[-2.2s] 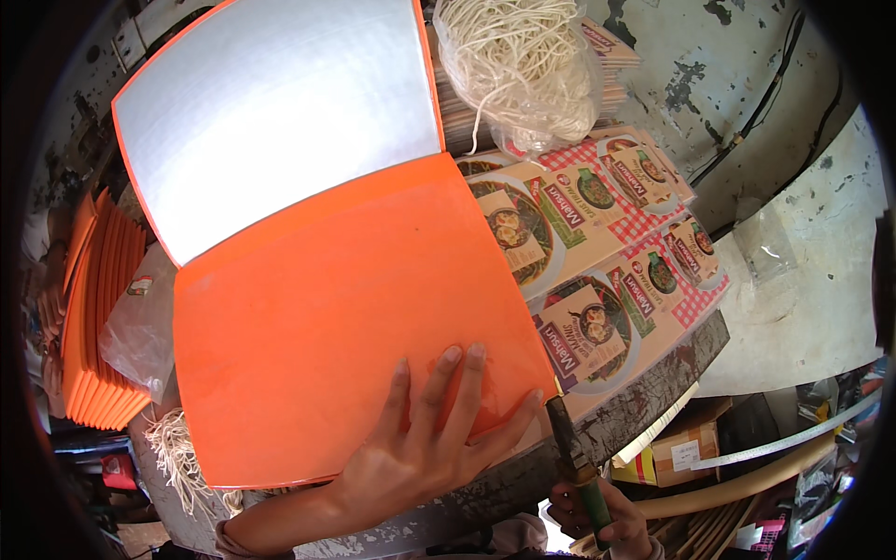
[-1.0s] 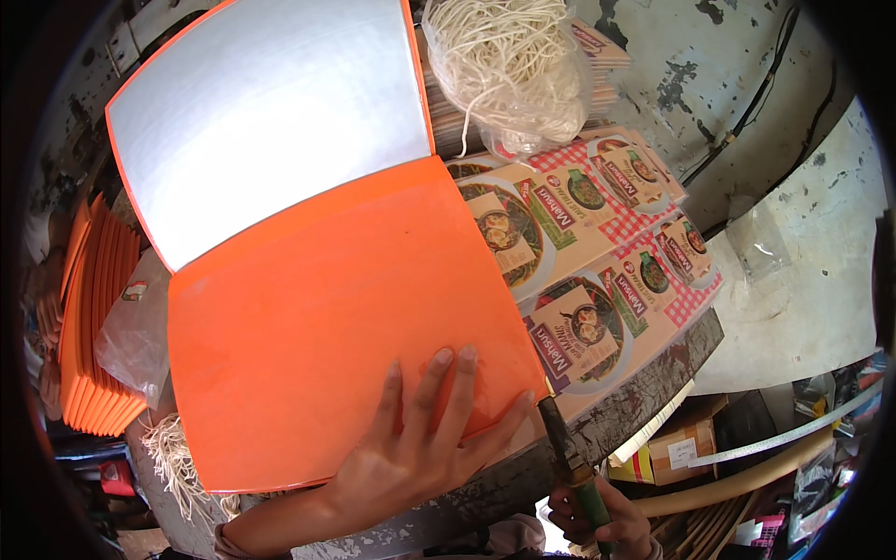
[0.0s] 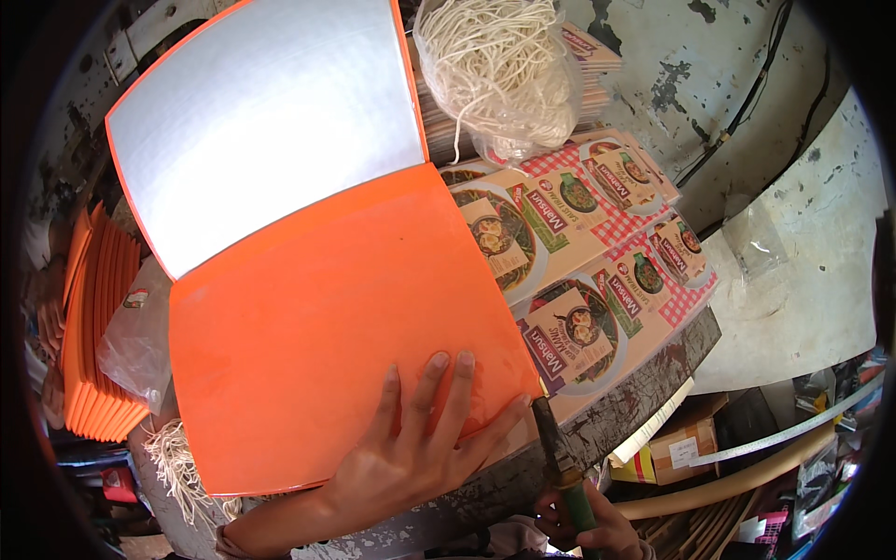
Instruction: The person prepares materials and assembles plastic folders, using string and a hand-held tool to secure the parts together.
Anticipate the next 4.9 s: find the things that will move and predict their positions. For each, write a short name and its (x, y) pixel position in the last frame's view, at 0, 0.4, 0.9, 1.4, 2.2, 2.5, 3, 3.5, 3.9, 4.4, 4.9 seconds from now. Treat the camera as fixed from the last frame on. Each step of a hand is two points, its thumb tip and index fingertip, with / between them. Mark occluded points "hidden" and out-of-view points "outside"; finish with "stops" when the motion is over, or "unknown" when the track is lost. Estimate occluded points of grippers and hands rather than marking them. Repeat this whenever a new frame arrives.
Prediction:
open orange plastic folder: (311, 237) (309, 238) (299, 240) (312, 227) (311, 224) (314, 225) (318, 225) (313, 219) (304, 242) (283, 276) (291, 252)
green-handled pliers: (564, 473) (564, 473) (558, 470) (568, 474) (567, 475) (570, 477) (571, 476) (577, 489) (597, 472) (589, 458) (611, 446)
left hand: (481, 437)/(513, 399) (477, 437)/(513, 398) (467, 435)/(494, 379) (476, 442)/(545, 383) (487, 445)/(539, 389) (488, 448)/(536, 389) (485, 445)/(532, 390) (483, 437)/(538, 383) (478, 456)/(529, 417) (456, 498)/(475, 469) (466, 469)/(491, 449)
right hand: (577, 541)/(542, 490) (579, 541)/(542, 492) (566, 533)/(558, 487) (548, 529)/(570, 474) (542, 513)/(560, 487) (554, 511)/(564, 488) (564, 509)/(567, 491) (558, 540)/(567, 497) (579, 523)/(583, 501) (593, 497)/(600, 478) (603, 476)/(600, 463)

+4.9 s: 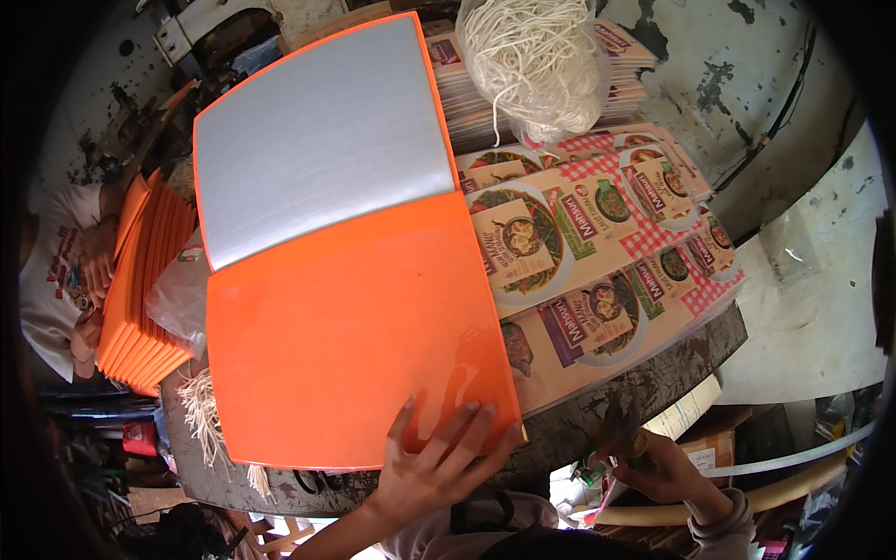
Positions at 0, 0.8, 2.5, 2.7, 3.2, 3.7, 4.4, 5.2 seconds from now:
green-handled pliers: (622, 441) (586, 467) (600, 440) (600, 436) (604, 433) (605, 433) (602, 431) (593, 433)
left hand: (484, 448)/(508, 430) (489, 454)/(489, 454) (485, 468)/(494, 443) (487, 473)/(495, 446) (483, 461)/(499, 457) (485, 468)/(495, 449) (486, 469)/(493, 451) (485, 464)/(492, 457)
right hand: (610, 469)/(609, 456) (608, 495)/(590, 478) (620, 452)/(625, 437) (621, 450)/(622, 434) (632, 447)/(621, 433) (630, 446)/(624, 432) (626, 443)/(612, 432) (612, 456)/(606, 423)

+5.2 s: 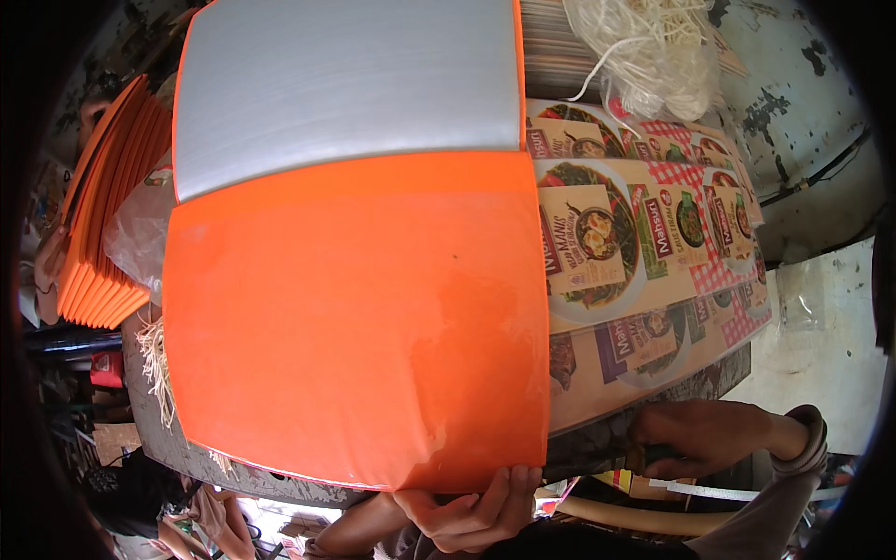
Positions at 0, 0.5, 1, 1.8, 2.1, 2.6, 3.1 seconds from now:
green-handled pliers: (629, 456) (625, 452) (618, 451) (622, 482) (610, 490) (587, 503) (591, 504)
left hand: (513, 481)/(521, 473) (510, 481)/(526, 468) (505, 480)/(518, 467) (510, 493)/(518, 469) (548, 532)/(549, 505) (601, 535)/(580, 481) (598, 523)/(562, 456)
right hand: (645, 486)/(641, 447) (638, 475)/(640, 441) (636, 474)/(636, 442) (630, 557)/(609, 510) outside/(588, 530) outside/(576, 534) (634, 527)/(577, 526)

